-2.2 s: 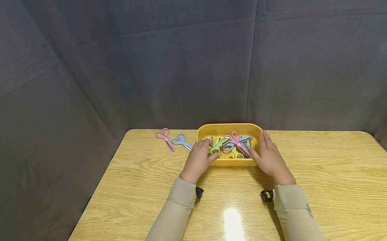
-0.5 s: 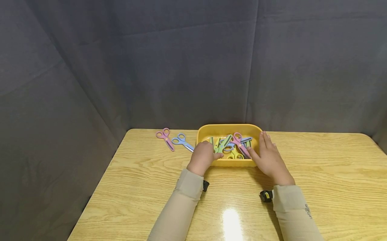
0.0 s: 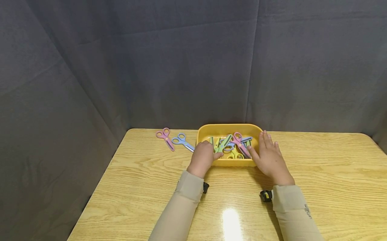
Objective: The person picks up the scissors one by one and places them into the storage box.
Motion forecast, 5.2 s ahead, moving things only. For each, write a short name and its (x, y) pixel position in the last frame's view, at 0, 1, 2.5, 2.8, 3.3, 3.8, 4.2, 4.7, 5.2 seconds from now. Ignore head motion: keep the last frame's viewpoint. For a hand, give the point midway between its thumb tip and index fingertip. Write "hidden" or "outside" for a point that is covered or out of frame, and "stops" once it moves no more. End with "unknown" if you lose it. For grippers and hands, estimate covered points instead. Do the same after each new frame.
pink safety scissors: (166, 139) (166, 139) (166, 139) (166, 139) (166, 141) (168, 141) (170, 139) (170, 139) (175, 134)
left hand: (217, 155) (213, 144) (175, 147) (168, 148) (163, 147) (164, 148) (166, 148) (167, 148) (170, 143)

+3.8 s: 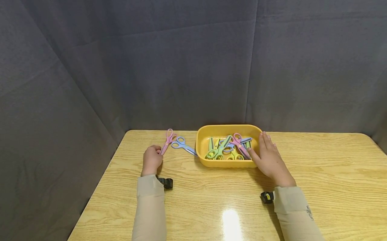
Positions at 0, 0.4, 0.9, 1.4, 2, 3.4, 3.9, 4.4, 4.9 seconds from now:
pink safety scissors: (167, 142) (169, 141) (170, 140) (174, 135) (182, 132) (204, 139) (211, 141) (215, 142) (215, 144)
left hand: (163, 150) (165, 150) (166, 149) (169, 144) (176, 140) (197, 141) (204, 144) (207, 147) (207, 147)

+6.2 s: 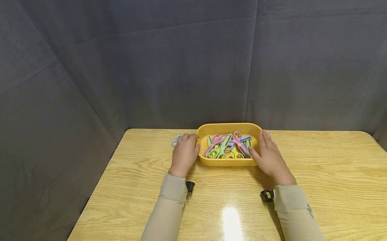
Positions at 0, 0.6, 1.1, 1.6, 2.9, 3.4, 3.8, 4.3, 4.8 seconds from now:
blue safety scissors: (178, 141) (178, 141) (183, 145) (183, 147) (182, 151) (180, 153) (179, 153) (179, 153) (176, 153)
left hand: (200, 139) (188, 139) (185, 143) (182, 146) (180, 146) (179, 148) (179, 149) (179, 151) (174, 150)

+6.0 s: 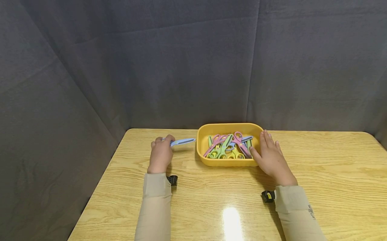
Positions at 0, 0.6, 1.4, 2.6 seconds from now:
blue safety scissors: (177, 143) (188, 138) (207, 139) (217, 150)
left hand: (175, 142) (185, 137) (202, 139) (212, 146)

